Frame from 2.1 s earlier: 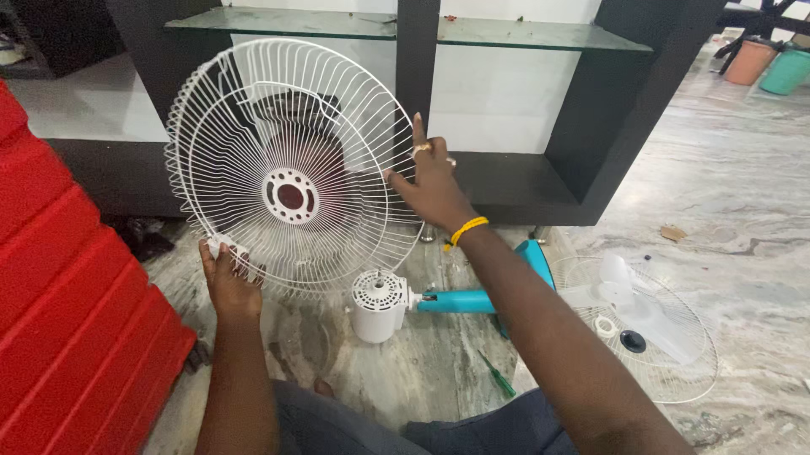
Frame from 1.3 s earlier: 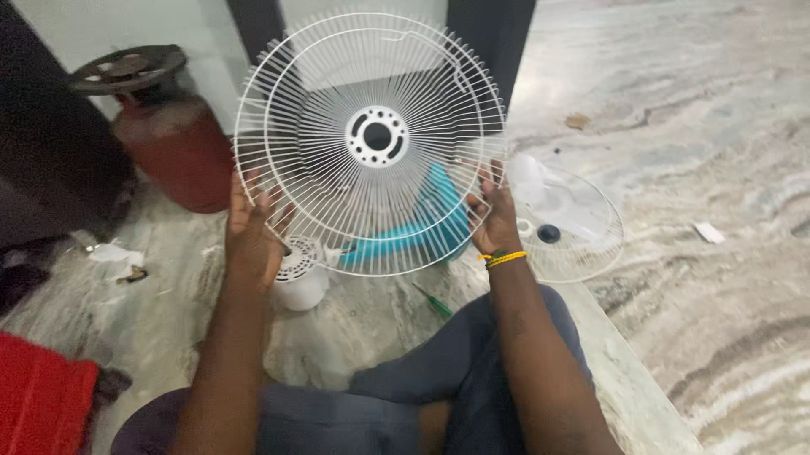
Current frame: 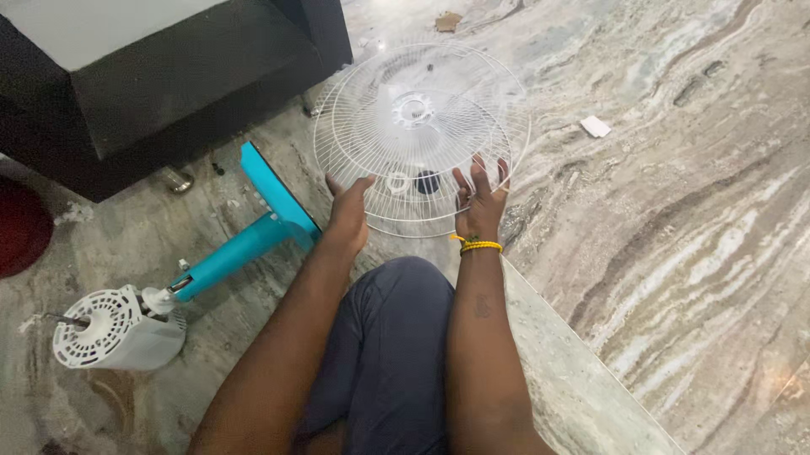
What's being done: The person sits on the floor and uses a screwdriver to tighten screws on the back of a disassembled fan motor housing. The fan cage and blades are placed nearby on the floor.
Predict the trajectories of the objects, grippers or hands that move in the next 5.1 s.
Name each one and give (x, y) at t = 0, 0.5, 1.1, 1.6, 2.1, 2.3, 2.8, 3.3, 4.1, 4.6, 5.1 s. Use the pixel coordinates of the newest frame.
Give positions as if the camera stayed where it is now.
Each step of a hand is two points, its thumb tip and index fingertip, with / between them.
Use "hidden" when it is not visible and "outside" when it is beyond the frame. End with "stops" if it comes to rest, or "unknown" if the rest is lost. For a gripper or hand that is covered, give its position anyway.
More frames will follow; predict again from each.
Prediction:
white wire rear fan grille: (418, 124) (421, 146) (422, 150) (422, 152) (428, 153) (429, 155) (422, 159) (384, 166) stops
green screwdriver: (333, 322) (333, 322) (333, 322) (333, 322) (333, 322) (333, 322) (333, 322) (333, 322) (281, 317) (246, 313) (206, 291)
left hand: (373, 181)/(325, 180) (376, 199)/(337, 196) (379, 203)/(339, 197) (381, 204)/(341, 202) (384, 202)/(342, 201) (384, 200)/(343, 197) (385, 198)/(343, 193) (349, 186)/(336, 158) (192, 282)/(200, 273) (234, 325)/(236, 305) (219, 308)/(227, 306)
right hand: (475, 168)/(501, 160) (473, 186)/(497, 179) (483, 196)/(516, 200) (480, 199)/(510, 197) (488, 203)/(515, 204) (487, 205)/(515, 205) (467, 207)/(494, 205) (366, 191)/(367, 165) (278, 278)/(280, 270) (268, 303)/(271, 298) (226, 290)/(222, 273)

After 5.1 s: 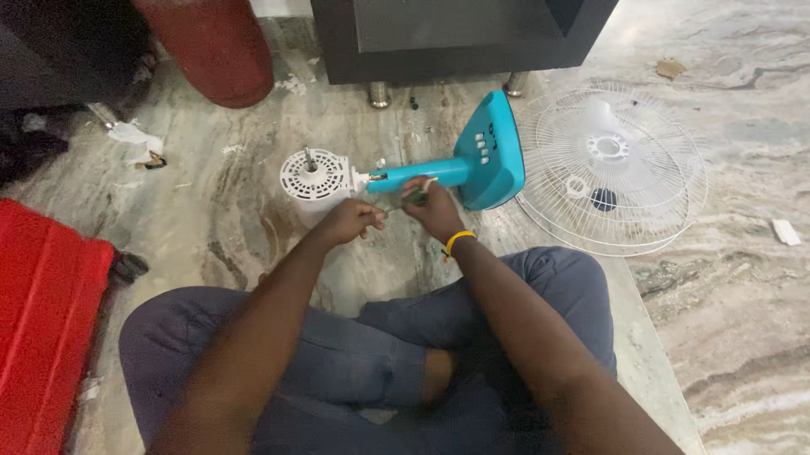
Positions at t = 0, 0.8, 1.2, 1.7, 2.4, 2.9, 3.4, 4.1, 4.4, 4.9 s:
teal fan stand with white motor housing: (408, 176) (404, 181) (417, 187) (433, 209) (433, 208) stops
green screwdriver: (408, 200) (396, 187) (390, 180) (400, 179) (381, 172) (368, 208) (369, 211) (364, 212) (362, 214) (357, 214)
left hand: (383, 217)/(384, 219) (317, 180)/(302, 160) (327, 185)/(316, 167) (341, 232)/(334, 204) (337, 266)/(345, 214) (329, 273)/(343, 216) (329, 273)/(342, 217) (340, 259)/(342, 218) (340, 246)/(339, 221) (339, 246)/(338, 221)
right hand: (404, 205)/(405, 190) (392, 194)/(390, 166) (406, 193)/(405, 185) (406, 197)/(414, 178) (369, 184)/(363, 167) (363, 224)/(363, 189) (364, 224)/(363, 201) (357, 218)/(364, 195) (355, 220)/(367, 206) (350, 221)/(354, 204)

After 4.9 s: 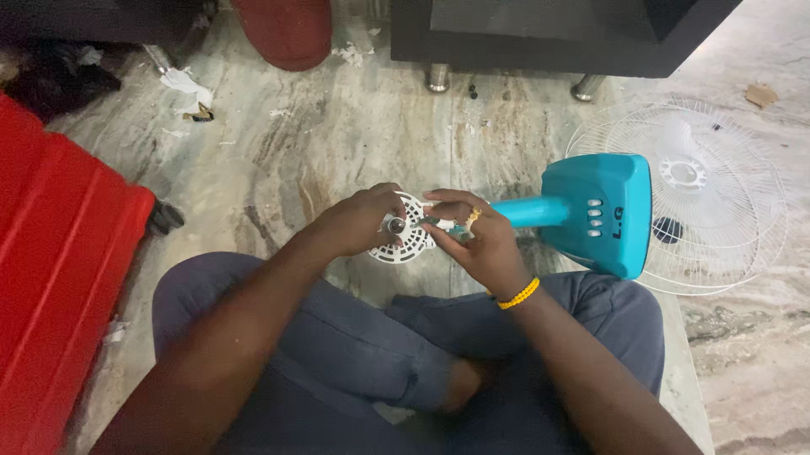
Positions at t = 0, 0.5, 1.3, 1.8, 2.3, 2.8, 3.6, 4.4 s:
right hand: (424, 231)/(433, 214) (425, 228)/(452, 223) (424, 228)/(430, 214) (423, 233)/(426, 215) (425, 233)/(428, 216) (424, 231)/(426, 214) (428, 234)/(430, 216) (432, 229)/(434, 217)

